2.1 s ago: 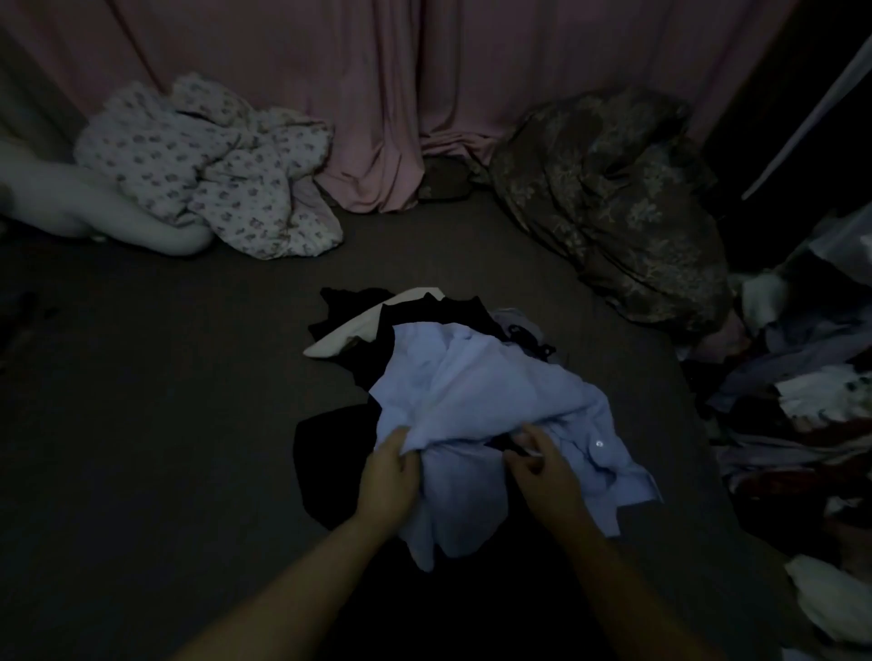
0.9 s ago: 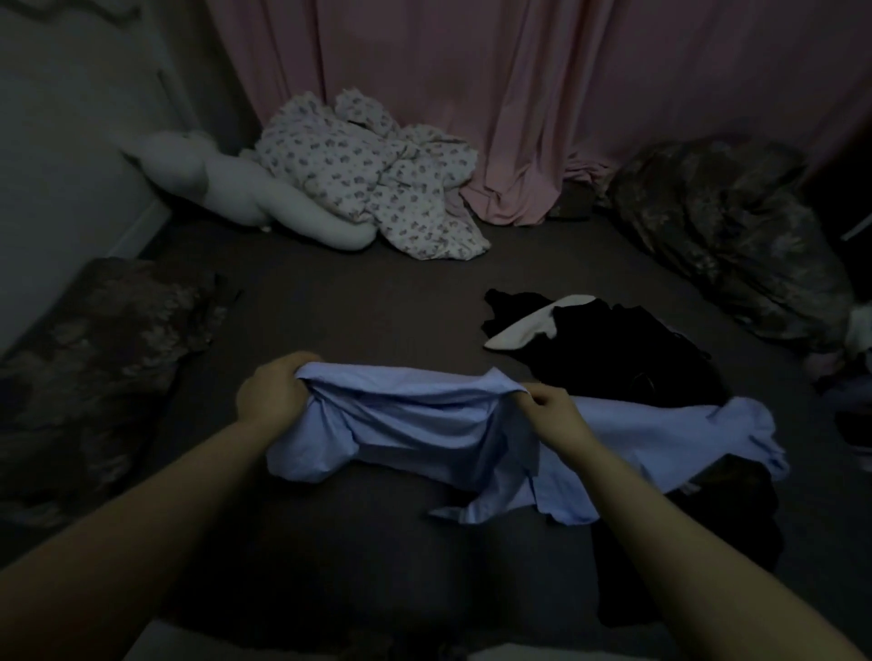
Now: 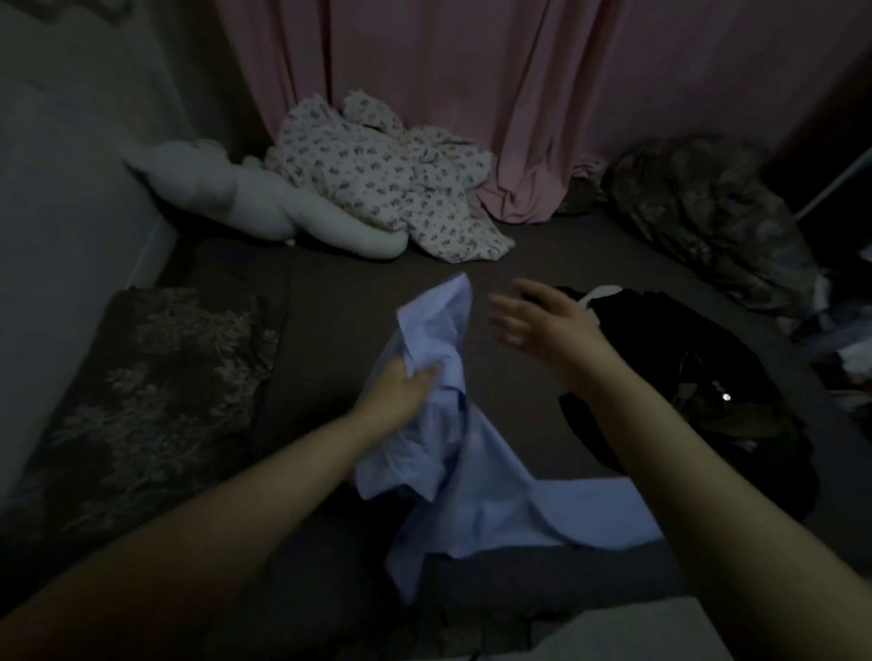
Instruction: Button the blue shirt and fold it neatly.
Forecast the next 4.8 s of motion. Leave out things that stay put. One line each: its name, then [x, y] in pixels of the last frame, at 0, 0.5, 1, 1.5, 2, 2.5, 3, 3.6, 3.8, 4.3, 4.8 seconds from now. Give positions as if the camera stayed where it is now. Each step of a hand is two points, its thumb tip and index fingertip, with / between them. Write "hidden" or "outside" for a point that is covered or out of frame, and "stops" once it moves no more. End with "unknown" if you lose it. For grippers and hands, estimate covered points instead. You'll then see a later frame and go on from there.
light blue button-up shirt: [456, 463] [447, 471] [516, 380] [486, 371] [498, 377] [521, 354] [499, 299] [491, 326] [502, 361] [466, 374] [443, 387]
left hand: [434, 360]/[437, 383] [467, 337]/[464, 325] [461, 310]/[470, 330] [519, 169]/[527, 178] [565, 180]/[568, 175] [423, 260]/[416, 255] [419, 114]/[425, 118] [471, 69]/[440, 89] [527, 130]/[489, 154] [400, 230]/[408, 223] [401, 312]/[397, 296]
right hand: [508, 303]/[504, 288] [455, 345]/[456, 331] [588, 190]/[562, 161] [542, 204]/[575, 96] [536, 224]/[554, 180] [666, 173]/[636, 173] [647, 138]/[640, 144] [614, 139]/[596, 114] [598, 186]/[579, 184] [529, 245]/[536, 241] [476, 303]/[486, 289]

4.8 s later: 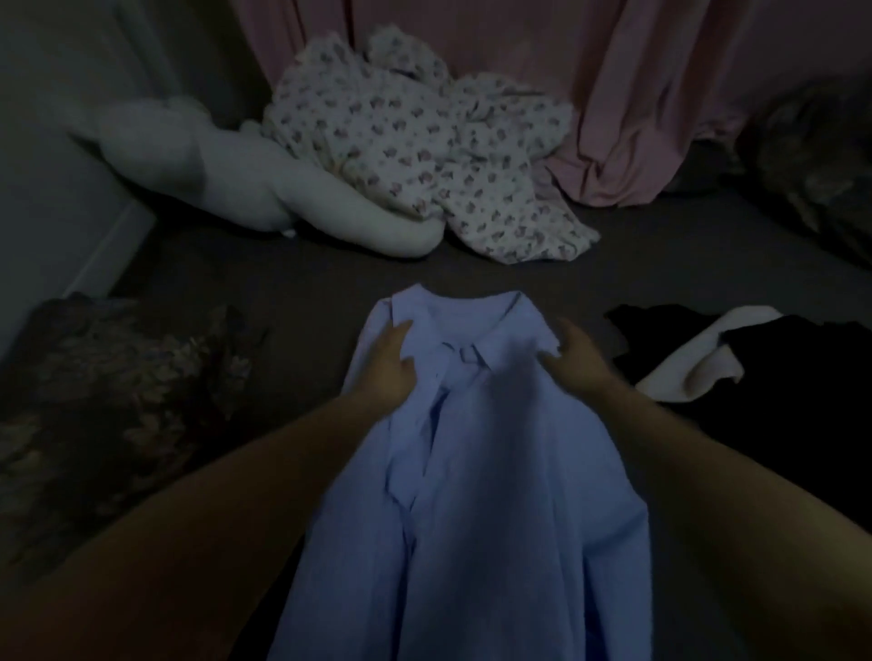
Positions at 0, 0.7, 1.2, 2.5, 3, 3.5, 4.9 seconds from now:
light blue button-up shirt: [470, 497] [454, 544] [444, 542] [426, 536] [419, 547] [431, 561] [445, 576]
left hand: [409, 359]/[407, 329] [431, 652]/[395, 595] outside outside/[263, 659] outside outside unknown
right hand: [537, 351]/[557, 323] outside outside outside outside outside outside

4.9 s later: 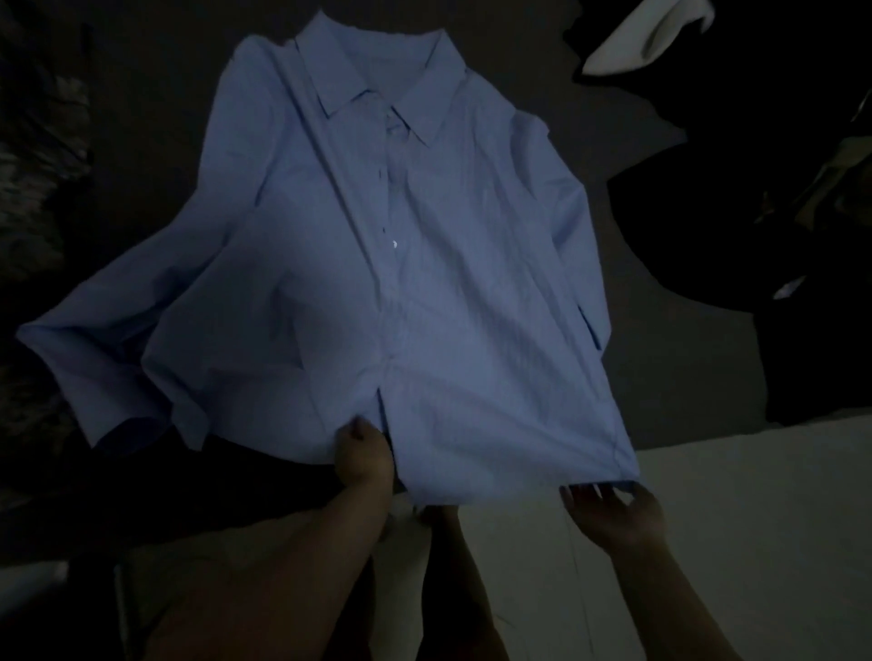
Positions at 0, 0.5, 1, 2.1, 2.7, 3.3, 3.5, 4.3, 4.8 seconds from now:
light blue button-up shirt: [388, 279] [382, 274] [376, 284] [370, 301] [383, 295] [387, 278] [383, 275] [379, 269] [386, 271]
right hand: [612, 471]/[601, 458] [549, 450]/[559, 445] [396, 446]/[404, 468] [408, 437]/[419, 447] [402, 371]/[406, 341] [400, 268]/[392, 260] [394, 275]/[389, 269] [396, 258]/[385, 267] [399, 254]/[388, 256]

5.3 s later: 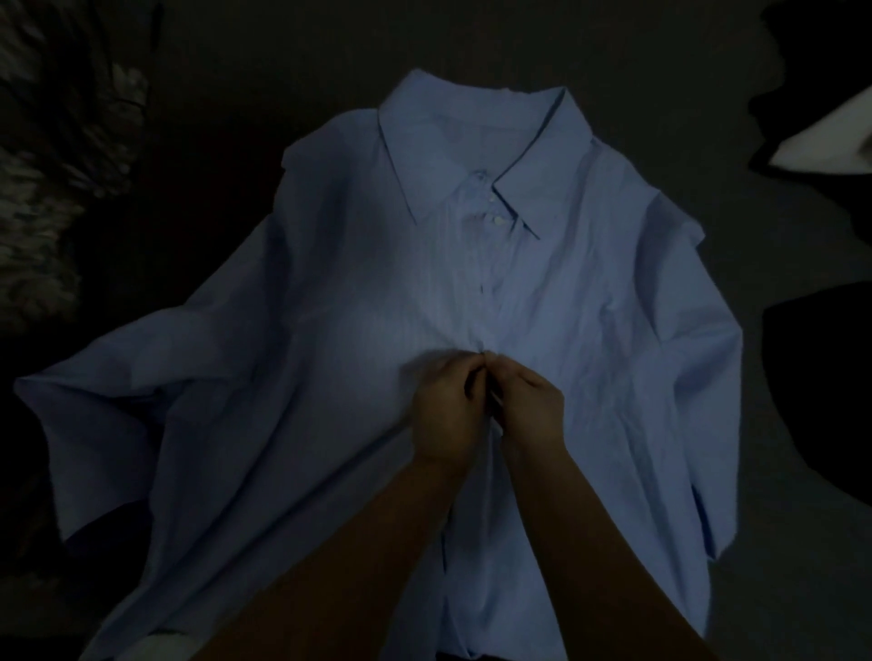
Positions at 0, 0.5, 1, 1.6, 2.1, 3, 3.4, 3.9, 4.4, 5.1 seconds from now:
light blue button-up shirt: [466, 375] [465, 394] [463, 402] [458, 396] [458, 393] [453, 375] [460, 373] stops
left hand: [480, 365]/[486, 357] [467, 362]/[469, 378] [467, 372]/[468, 398] [456, 366]/[459, 384] [453, 376]/[456, 369] [435, 296]/[432, 304] [459, 290]/[463, 308] [462, 301]/[480, 302] [472, 288]/[475, 300] [477, 283]/[481, 293]
right hand: [487, 359]/[480, 361] [477, 363]/[482, 359] [482, 374]/[478, 369] [482, 377]/[466, 378] [476, 366]/[469, 361] [482, 297]/[478, 298] [490, 297]/[480, 307] [498, 289]/[482, 285] [493, 287]/[481, 300] [493, 294]/[490, 296]

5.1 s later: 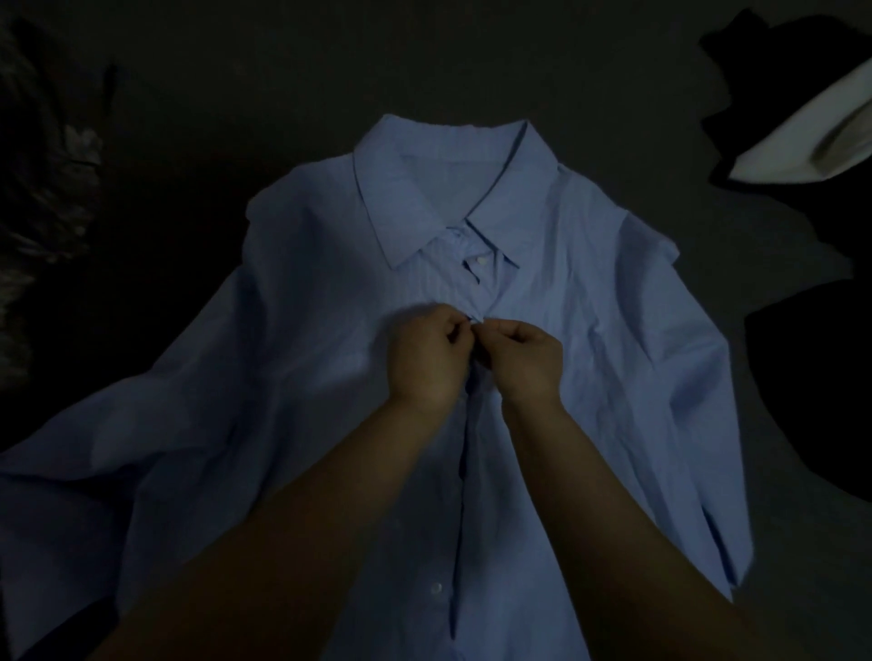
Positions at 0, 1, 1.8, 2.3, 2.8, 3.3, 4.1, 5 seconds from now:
light blue button-up shirt: [458, 416] [462, 413] [460, 409] [464, 408] [464, 406] stops
left hand: [460, 319]/[466, 329] [465, 253]/[463, 263] [439, 285]/[434, 286] [460, 256]/[461, 264] [450, 259]/[460, 274] [457, 267]/[467, 270] [467, 259]/[471, 263] [461, 255]/[470, 267]
right hand: [478, 329]/[474, 331] [513, 267]/[497, 262] [480, 278]/[481, 267] [486, 271]/[471, 275] [476, 253]/[471, 258] [475, 257]/[466, 262] [474, 250]/[474, 258] [479, 264]/[470, 268]

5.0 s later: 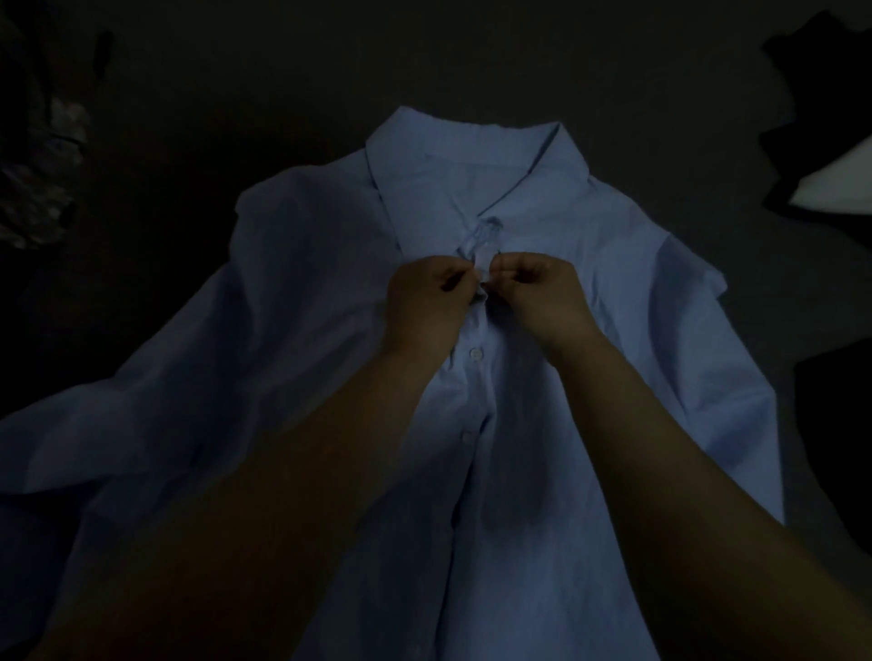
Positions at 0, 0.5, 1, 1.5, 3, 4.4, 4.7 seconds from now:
left hand: [473, 270]/[482, 284] [480, 282]/[487, 283] [473, 264]/[480, 291] [460, 273]/[461, 281] [442, 261]/[449, 228] [472, 219]/[494, 243] [480, 236]/[489, 237]
right hand: [492, 281]/[483, 284] [490, 273]/[486, 275] [489, 281]/[492, 279] [494, 281]/[493, 276] [482, 235]/[468, 228] [496, 220]/[490, 225] [498, 231]/[485, 232]

